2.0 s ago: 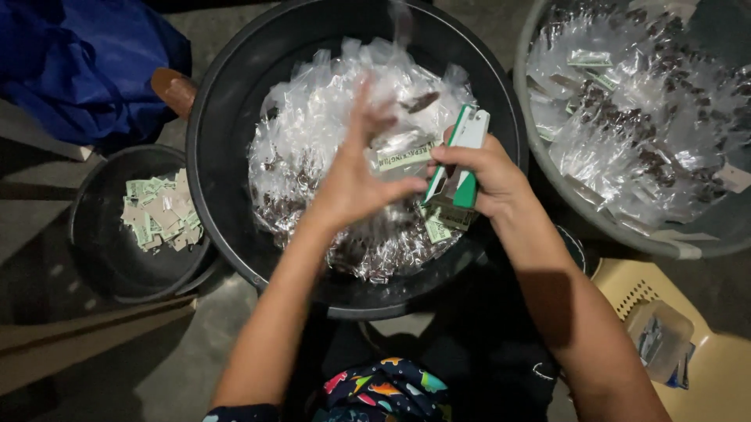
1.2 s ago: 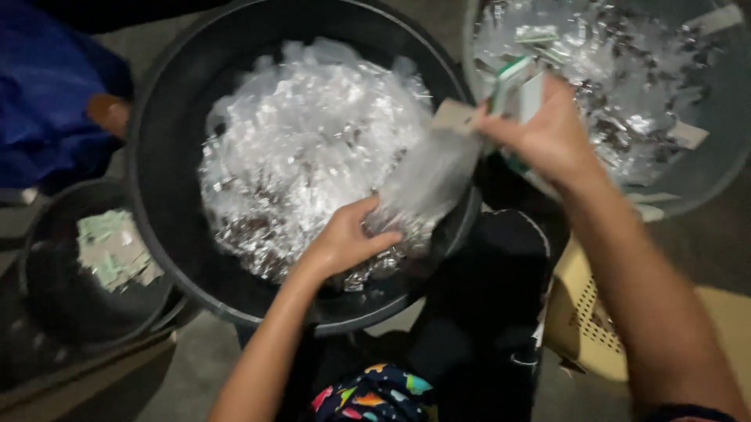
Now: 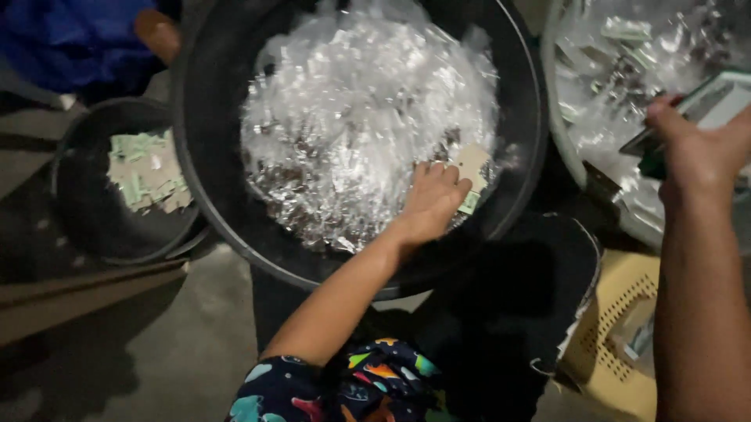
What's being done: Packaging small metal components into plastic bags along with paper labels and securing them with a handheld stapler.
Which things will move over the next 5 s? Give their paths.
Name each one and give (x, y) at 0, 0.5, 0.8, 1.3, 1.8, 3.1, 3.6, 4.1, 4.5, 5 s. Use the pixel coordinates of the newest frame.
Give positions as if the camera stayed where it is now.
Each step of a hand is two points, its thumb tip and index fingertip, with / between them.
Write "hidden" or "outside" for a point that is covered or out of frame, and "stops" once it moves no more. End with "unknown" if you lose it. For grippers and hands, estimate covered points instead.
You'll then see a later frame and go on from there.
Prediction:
green and white stapler: (704, 108) (511, 91) (557, 88) (529, 111) (492, 127) (542, 96) (477, 83) (541, 57) (544, 56) (573, 62)
green paper label with clear packets: (467, 197) (431, 112) (479, 91) (461, 103) (434, 141) (393, 137) (416, 149) (436, 99) (452, 62) (482, 57)
left hand: (445, 203)/(462, 189) (430, 134)/(422, 83) (381, 148)/(368, 160) (358, 118)/(350, 115) (370, 136)/(367, 130) (399, 143)/(388, 120) (431, 156)/(416, 149) (428, 111)/(426, 99) (425, 87)/(414, 73) (349, 133)/(345, 138)
right hand: (650, 102)/(707, 80) (461, 117)/(488, 89) (507, 100)/(531, 83) (483, 112)/(503, 97) (458, 150)/(476, 124) (532, 68)/(536, 58) (463, 52)/(466, 90) (555, 12)/(540, 35) (476, 68)/(517, 48) (515, 63)/(562, 50)

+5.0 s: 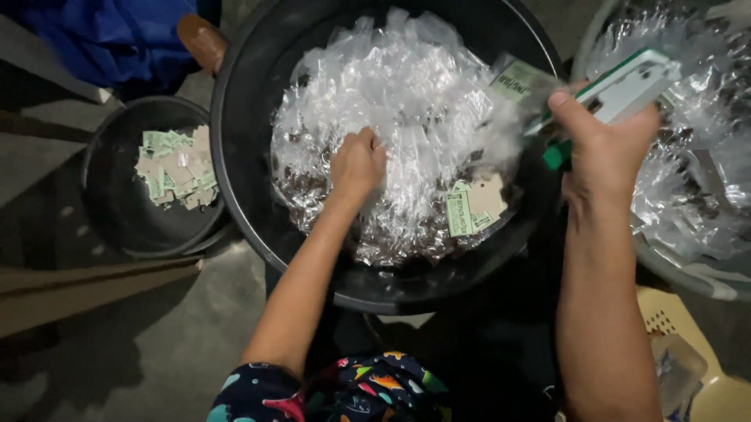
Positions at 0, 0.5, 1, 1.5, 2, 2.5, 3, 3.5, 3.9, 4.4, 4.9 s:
green and white stapler: (613, 98) (483, 136) (532, 113) (539, 119) (499, 94) (521, 121) (603, 100) (584, 106) (494, 120) (544, 111) (528, 109)
green paper label with clear packets: (521, 87) (427, 158) (429, 130) (444, 137) (440, 172) (446, 134) (528, 81) (503, 93) (427, 121) (432, 121) (446, 123)
left hand: (378, 147)/(373, 152) (386, 130)/(379, 126) (420, 139)/(385, 99) (420, 153)/(431, 137) (447, 169)/(441, 163) (427, 135)/(428, 118) (371, 143)/(350, 161) (362, 116)/(361, 123) (404, 77)/(389, 101) (461, 125)/(461, 77) (425, 140)/(432, 129)
right hand: (555, 95)/(602, 86) (446, 160)/(472, 132) (467, 123)/(489, 112) (476, 132)/(506, 110) (480, 60)/(491, 105) (468, 147)/(487, 121) (546, 106)/(608, 92) (523, 115)/(582, 95) (451, 130)/(475, 108) (459, 126)/(490, 113) (473, 123)/(494, 101)

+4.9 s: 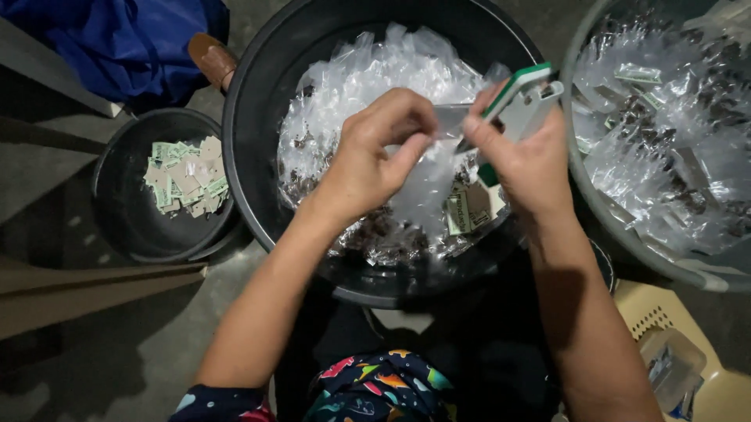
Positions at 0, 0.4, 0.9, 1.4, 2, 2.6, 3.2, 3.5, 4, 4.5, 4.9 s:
green and white stapler: (519, 108) (502, 75) (502, 95) (491, 98) (502, 112) (484, 105) (504, 119) (481, 121) (469, 122) (485, 136) (468, 155)
green paper label with clear packets: (446, 122) (442, 145) (425, 148) (432, 160) (418, 153) (429, 161) (419, 152) (427, 163) (430, 176) (426, 139) (416, 149)
left hand: (427, 138)/(433, 127) (447, 149)/(443, 139) (427, 149)/(416, 146) (438, 166)/(427, 156) (424, 160)/(416, 162) (444, 163)/(433, 163) (423, 158)/(413, 159) (440, 169)/(428, 163) (439, 183)/(425, 169) (421, 147)/(395, 128) (451, 194)/(384, 114)
right hand: (470, 122)/(488, 103) (487, 41)/(500, 89) (509, 58)/(505, 96) (469, 70)/(483, 109) (522, 68)/(499, 93) (476, 73)/(481, 112) (504, 87)/(492, 97) (492, 89)/(475, 107) (461, 91)/(465, 121) (441, 150)/(461, 135) (434, 161)/(452, 145)

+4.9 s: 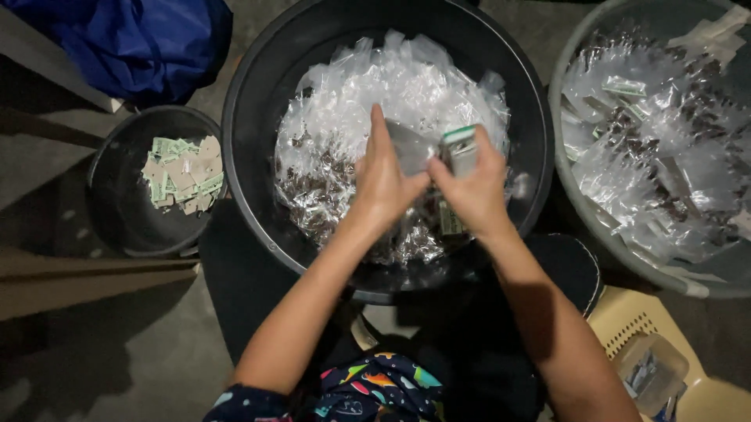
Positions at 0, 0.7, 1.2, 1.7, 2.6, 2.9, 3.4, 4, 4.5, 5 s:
green and white stapler: (460, 152) (488, 141) (477, 136) (490, 138) (663, 217) (694, 231) (708, 142) (450, 124) (529, 75) (516, 76)
green paper label with clear packets: (411, 145) (431, 140) (427, 150) (431, 154) hidden hidden hidden hidden hidden hidden
green paper label with clear packets: hidden hidden hidden hidden (461, 206) (461, 206) (457, 214) (408, 171) (467, 88) (453, 87)
left hand: (443, 189)/(381, 110) (422, 159)/(404, 97) (383, 77)/(416, 78) (438, 169)/(437, 98) (421, 221)/(426, 205) (409, 212)/(416, 197) (438, 208)/(445, 193) (421, 136)/(412, 127) (322, 97)/(318, 96) (338, 79)/(330, 85)
right hand: (428, 157)/(445, 142) (443, 149)/(466, 142) (444, 153)/(463, 137) (451, 156)/(472, 130) outside (713, 251)/(714, 239) (651, 150)/(695, 130) (429, 150)/(437, 126) (489, 94)/(516, 72) (472, 87)/(502, 64)

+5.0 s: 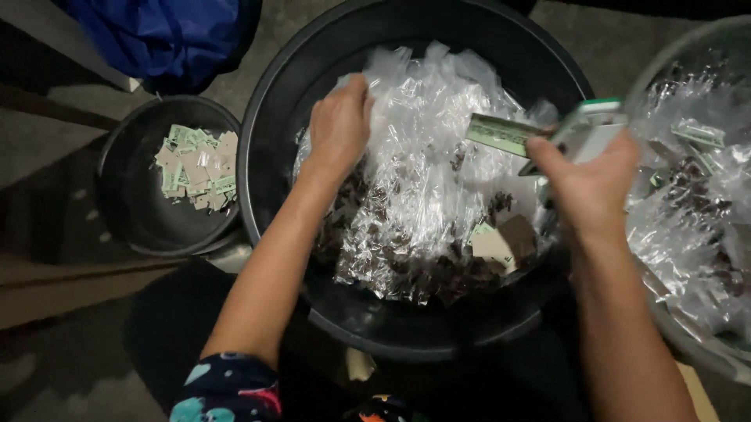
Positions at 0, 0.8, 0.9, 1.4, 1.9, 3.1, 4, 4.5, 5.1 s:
green and white stapler: (584, 136) (605, 194) (603, 197) (626, 174) (529, 174) (678, 155) (629, 167) (633, 170) (598, 126)
green paper label with clear packets: (505, 135) (504, 221) (510, 213) (465, 203) (471, 234) (581, 133) (513, 184) (499, 176) (495, 168)
left hand: (369, 99)/(360, 105) (490, 196)/(516, 207) (497, 227)/(517, 216) (463, 209)/(464, 197) (475, 235)/(477, 229) (418, 136)/(417, 154) (494, 178)/(495, 163) (466, 186)/(462, 183) (470, 166)/(481, 157)
right hand: (528, 140)/(569, 117) (526, 193)/(562, 174) (525, 201)/(561, 178) (588, 145)/(608, 132) (527, 147)/(523, 163) (616, 142)/(691, 138) (535, 166)/(573, 152) (571, 158)/(610, 139) (580, 90)/(566, 117)

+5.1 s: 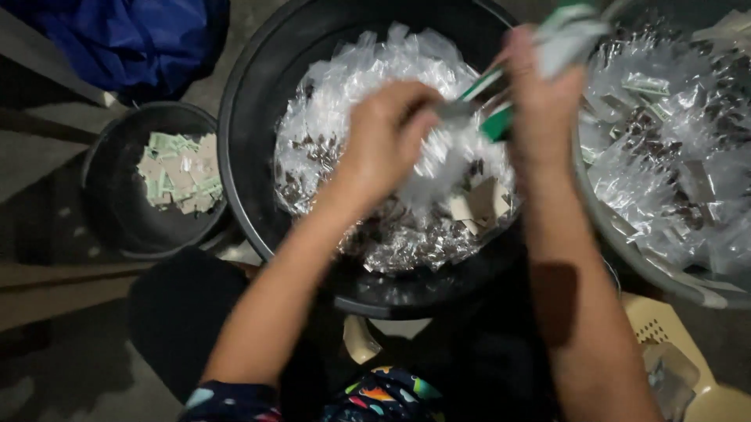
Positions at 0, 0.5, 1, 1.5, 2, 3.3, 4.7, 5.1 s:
green and white stapler: (537, 63) (641, 82) (615, 92) (509, 120) (518, 104) (510, 79) (507, 134) (486, 141)
green paper label with clear packets: (453, 113) (553, 66) (528, 85) (430, 131) (441, 117) (439, 144) (438, 131) (431, 140)
left hand: (432, 115)/(440, 106) (434, 168)/(418, 159) (391, 144)/(383, 166) (406, 83)/(398, 93) (408, 105)/(399, 135) (443, 149)/(439, 136) (461, 182)/(406, 104) (407, 157)/(410, 141)
right hand: (516, 31)/(511, 61) (584, 74)/(629, 64) (561, 96)/(588, 85) (458, 133)/(479, 120) (452, 118)/(481, 103) (498, 49)/(501, 84) (456, 152)/(481, 127) (464, 156)/(478, 140)

